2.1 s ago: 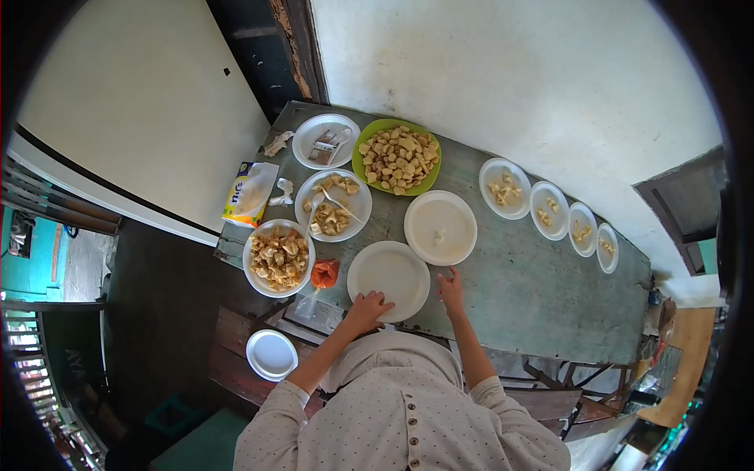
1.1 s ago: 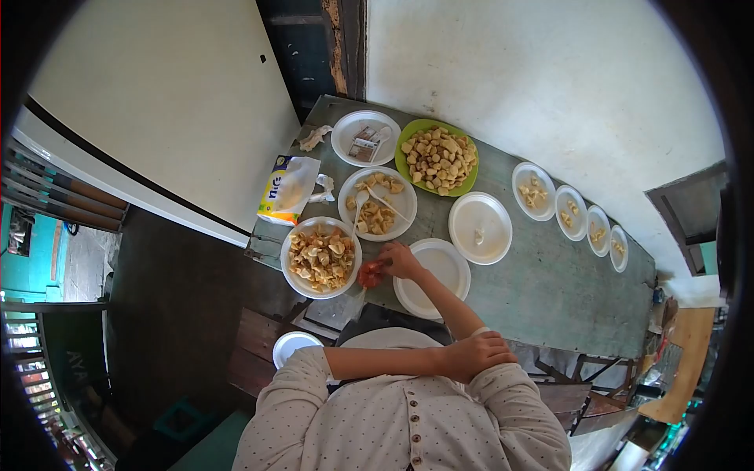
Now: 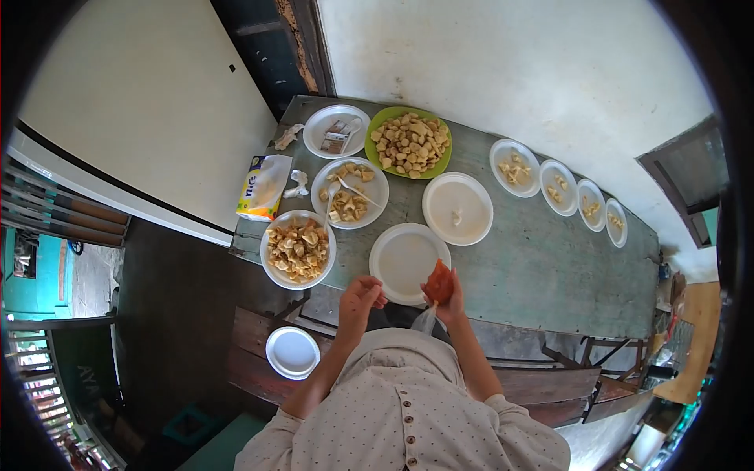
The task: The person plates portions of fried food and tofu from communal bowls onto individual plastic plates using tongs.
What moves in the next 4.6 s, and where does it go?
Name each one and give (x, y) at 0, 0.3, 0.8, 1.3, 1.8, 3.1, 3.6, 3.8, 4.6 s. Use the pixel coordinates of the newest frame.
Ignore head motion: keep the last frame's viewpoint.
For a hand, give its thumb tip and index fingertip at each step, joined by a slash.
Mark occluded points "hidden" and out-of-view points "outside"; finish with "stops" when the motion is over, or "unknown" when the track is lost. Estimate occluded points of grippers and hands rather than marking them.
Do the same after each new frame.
plastic bag of red sauce: (438, 285) (430, 274) (419, 259) (409, 259) (407, 258) (408, 259) (408, 258) (409, 258) (424, 264)
left hand: (375, 286)/(378, 282) (357, 265)/(361, 263) (339, 224)/(343, 223) (369, 264)/(362, 251) (372, 260)/(367, 251) (373, 261)/(371, 255) stops
right hand: (456, 270)/(440, 264) (437, 259)/(430, 255) (414, 249)/(417, 247) (403, 255)/(407, 249) (401, 258)/(405, 250) (404, 260)/(408, 253) (405, 259)/(408, 253) (404, 260)/(408, 253) (422, 262)/(425, 255)

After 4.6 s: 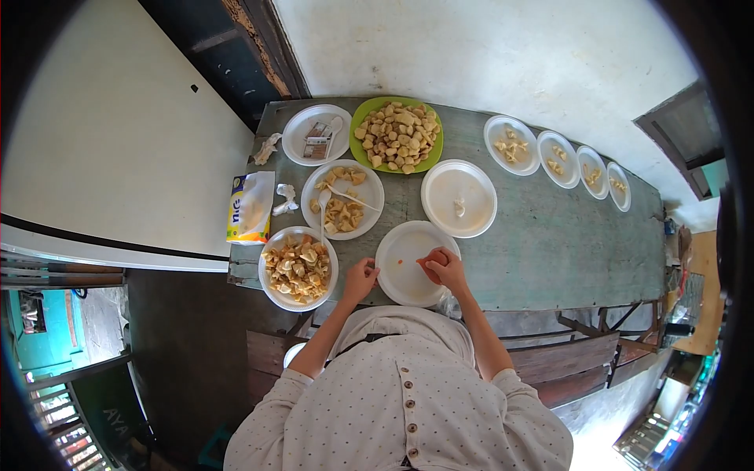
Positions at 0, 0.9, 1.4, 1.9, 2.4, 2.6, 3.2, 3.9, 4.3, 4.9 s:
plastic bag of red sauce: (432, 264) (432, 264) (431, 264) (431, 265) (448, 265) (446, 265) (446, 265) (446, 265) (446, 264) hidden
right hand: (430, 263)/(432, 255) (429, 265)/(431, 255) (427, 265)/(430, 255) (429, 265)/(431, 255) (445, 264)/(449, 255) stops

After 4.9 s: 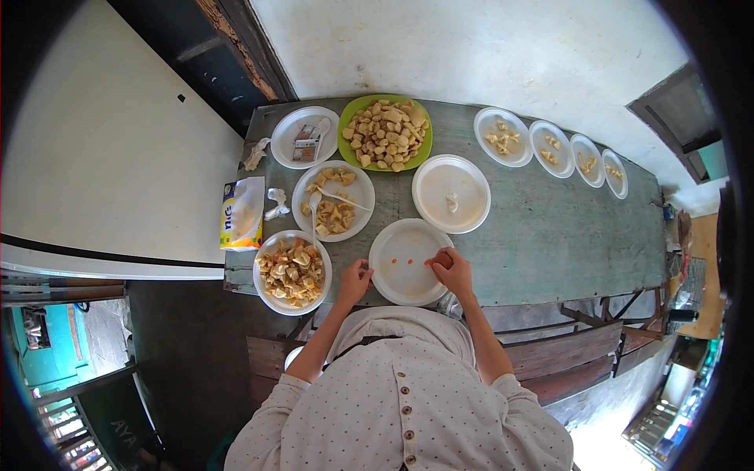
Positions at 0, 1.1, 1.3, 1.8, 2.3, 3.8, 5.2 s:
plastic bag of red sauce: hidden (412, 261) (377, 264) (337, 267) (342, 259) stops
white plastic spoon: (341, 199) (341, 199) (341, 199) (341, 199) (341, 199) (442, 262) (428, 285)
left hand: (372, 270)/(369, 265) (408, 277)/(398, 258) (390, 276)/(380, 259) (347, 281)/(327, 266) (362, 286)/(341, 265) (385, 300)/(382, 301) (384, 303)/(388, 309)

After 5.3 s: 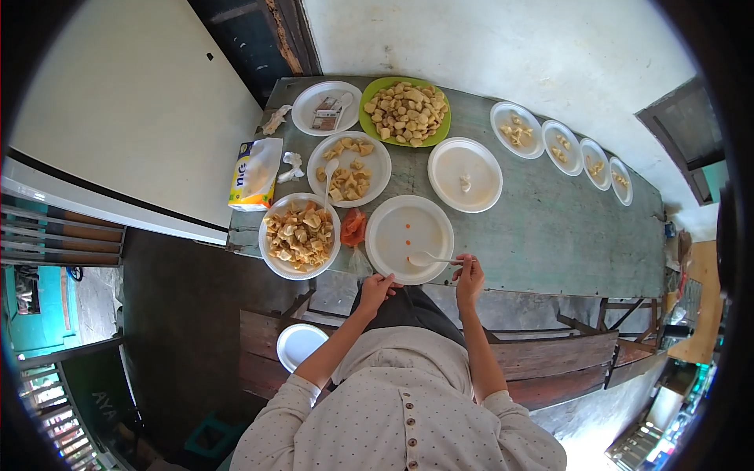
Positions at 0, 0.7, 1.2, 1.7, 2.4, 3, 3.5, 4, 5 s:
white plastic spoon: (435, 259) (445, 256) (430, 242) (446, 241) (431, 228) (449, 228) (428, 239) (447, 243) (455, 240)
right hand: (469, 255)/(458, 260) (477, 254)/(466, 259) (464, 238)/(453, 243) (477, 238)/(467, 243) (462, 225)/(453, 229) (481, 230)/(470, 234) (461, 233)/(451, 239) (479, 241)/(470, 245) (485, 240)/(476, 244)

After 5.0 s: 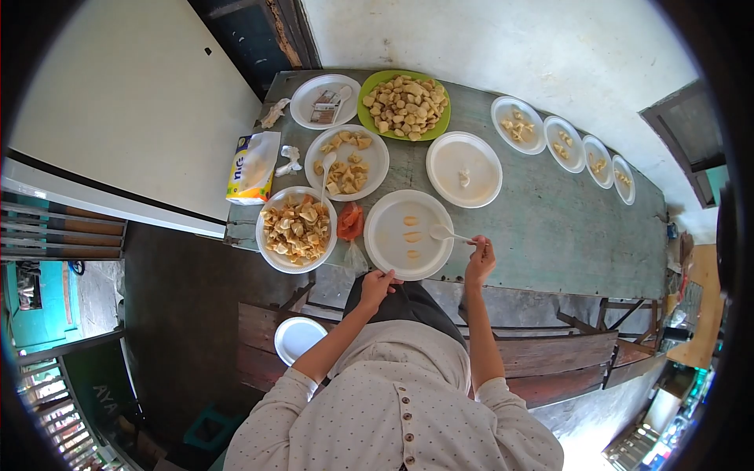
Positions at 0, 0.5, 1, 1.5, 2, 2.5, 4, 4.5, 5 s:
white plastic spoon: (452, 235) (430, 252) (447, 250) (443, 252) (440, 250) (455, 239) (373, 173) stops
left hand: (393, 269)/(397, 276) (394, 268)/(398, 276) (394, 269)/(397, 276) (393, 269)/(397, 276) (394, 269)/(397, 276) (395, 268)/(398, 277) (361, 255)/(364, 253) (341, 230)/(334, 221) (345, 227)/(340, 223)
right hand: (482, 236)/(473, 240) (464, 249)/(455, 253) (479, 247)/(471, 251) (474, 249)/(467, 253) (475, 246)/(466, 251) (494, 247)/(481, 246) (390, 197)/(388, 179) (433, 222)/(431, 208) (440, 237)/(439, 225)

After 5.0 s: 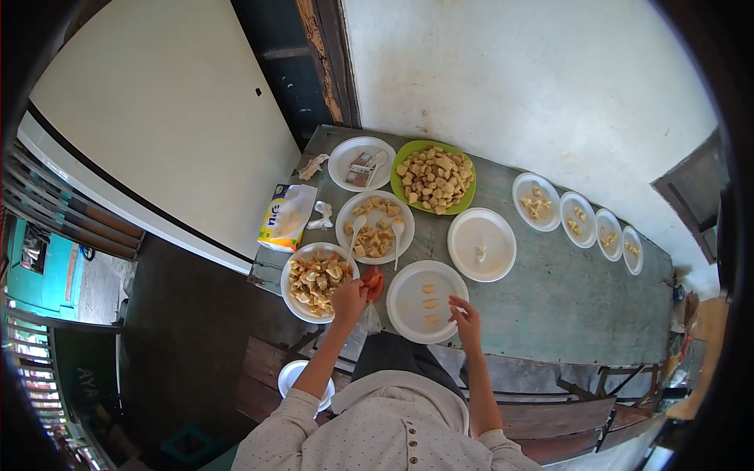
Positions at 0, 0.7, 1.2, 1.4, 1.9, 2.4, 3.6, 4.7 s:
white plastic spoon: (398, 241) (398, 241) (398, 241) (398, 241) (399, 237) (408, 228) (442, 260) (449, 297)
white plastic spoon: (356, 233) (356, 233) (356, 229) (356, 230) (355, 230) (352, 237) (402, 261) (394, 298)
left hand: (367, 288)/(362, 284) (356, 282)/(351, 278) (350, 249)/(344, 246) (350, 239)/(344, 237) (354, 239)/(346, 242) (348, 242)/(341, 244) (390, 269)/(388, 266) (389, 300)/(386, 302)
right hand: (452, 308)/(453, 296) (450, 299)/(449, 289) (435, 271)/(433, 259) (422, 258)/(415, 247) (404, 255)/(396, 249) (416, 228)/(414, 226) (479, 267)/(471, 265) (476, 289)/(463, 294)

